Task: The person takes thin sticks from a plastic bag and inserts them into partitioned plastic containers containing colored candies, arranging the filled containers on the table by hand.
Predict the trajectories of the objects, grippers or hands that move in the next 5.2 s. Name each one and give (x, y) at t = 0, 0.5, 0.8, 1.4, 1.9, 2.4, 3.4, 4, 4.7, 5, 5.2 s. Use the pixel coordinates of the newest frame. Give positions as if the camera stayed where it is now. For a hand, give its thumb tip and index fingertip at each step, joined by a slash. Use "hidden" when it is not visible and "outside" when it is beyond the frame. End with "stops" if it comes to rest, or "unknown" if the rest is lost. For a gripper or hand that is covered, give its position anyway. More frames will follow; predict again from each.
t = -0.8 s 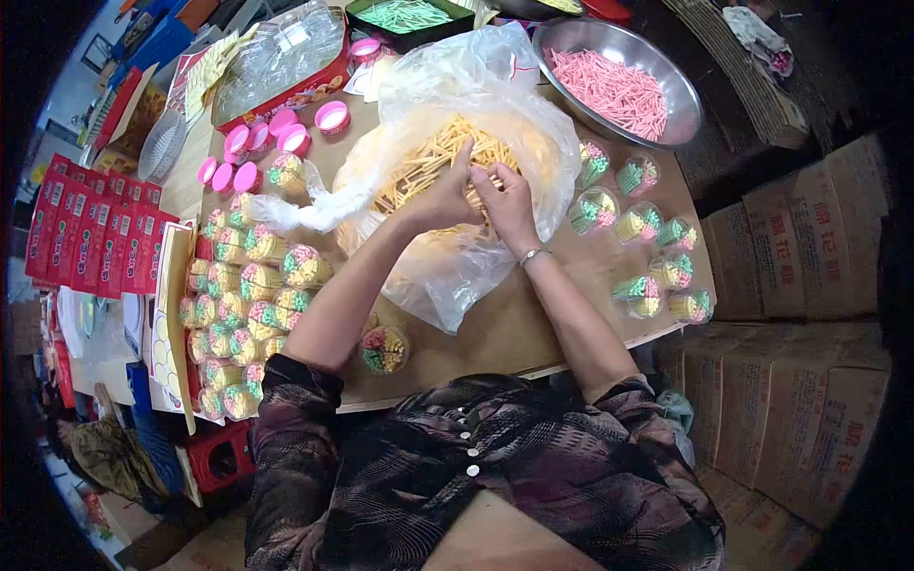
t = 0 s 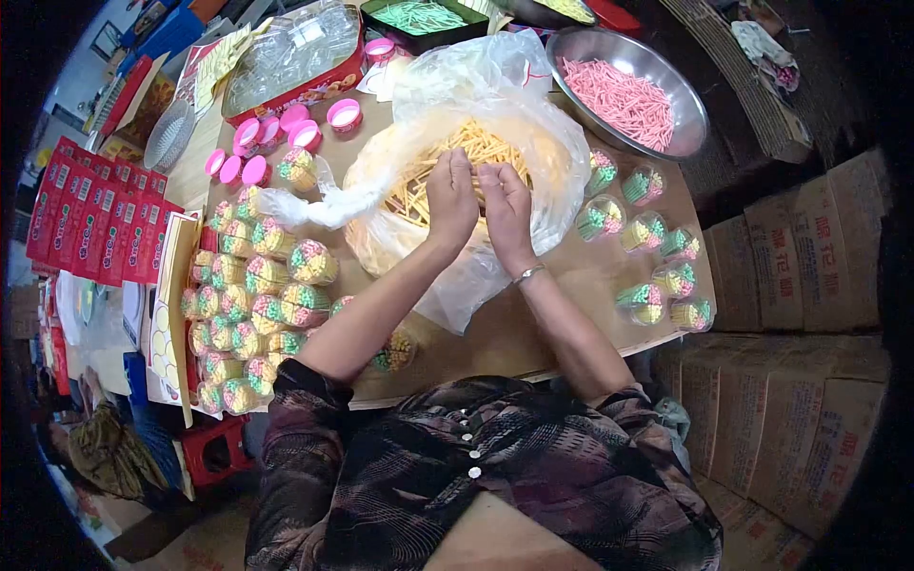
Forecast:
clear partitioned cup of colored sticks: (601, 217) (601, 217) (601, 217) (601, 217) (601, 217) (592, 232) (450, 293) (447, 285) (445, 261) (412, 299) (408, 304)
bunch of thin orange-yellow sticks: (480, 187) (484, 182) (489, 183) (535, 214) hidden hidden (450, 280) (447, 269) (407, 290) (390, 299) (386, 302)
left hand: (463, 156)/(472, 174) (478, 168)/(473, 183) (480, 161)/(476, 176) (513, 204)/(508, 210) (580, 259)/(583, 232) (595, 256)/(590, 203) (472, 302)/(436, 256) (460, 292)/(427, 256) (463, 280)/(434, 242) (445, 303)/(383, 264) (441, 307)/(375, 269)
right hand: (478, 171)/(480, 179) (489, 165)/(484, 173) (498, 165)/(489, 177) (518, 192)/(521, 209) (567, 293)/(577, 304) (568, 289)/(577, 300) (428, 257)/(451, 276) (431, 234)/(446, 255) (421, 265)/(435, 237) (495, 293)/(497, 244) (522, 271)/(518, 255)

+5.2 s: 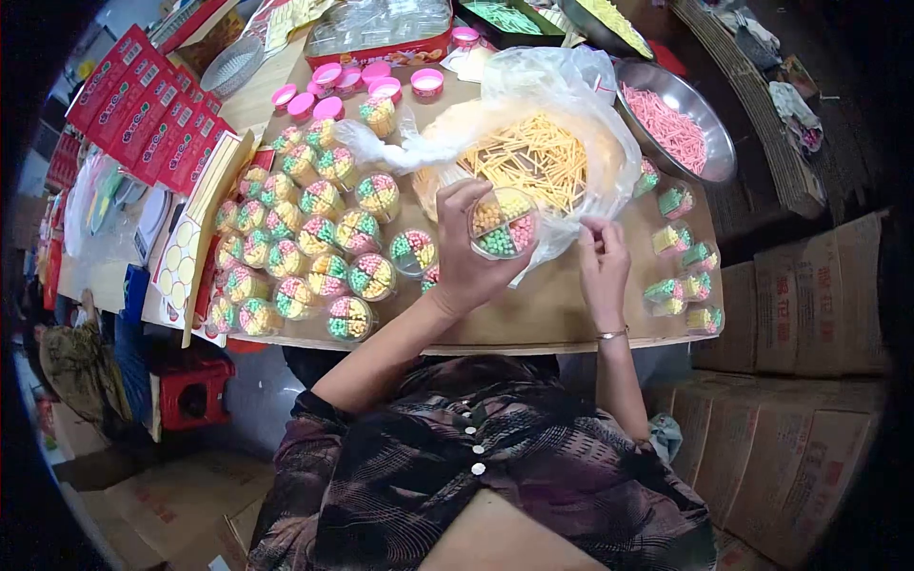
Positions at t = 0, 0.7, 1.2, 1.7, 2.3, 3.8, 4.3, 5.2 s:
clear partitioned cup of colored sticks: (503, 224) (544, 309) (532, 301) (532, 301) (532, 301) (543, 278) (555, 266) (556, 265)
bunch of thin orange-yellow sticks: (486, 216) hidden hidden (538, 312) (538, 312) (534, 265) (550, 250) (552, 248)
small pinch of orange-yellow sticks: hidden hidden hidden hidden (533, 158) (595, 261) (560, 240) hidden
left hand: (525, 238)/(487, 182) (543, 319)/(542, 294) (487, 235)/(485, 219) (517, 194)/(504, 165) (521, 151)/(524, 152) (557, 295)/(538, 244) (567, 284)/(550, 236) (570, 289)/(552, 238)
right hand: (588, 229)/(586, 216) (554, 199)/(553, 185) (549, 189)/(544, 183) (561, 168)/(558, 162) (539, 162)/(533, 158) (600, 269)/(598, 258) (581, 254)/(573, 242) (552, 295)/(562, 234)

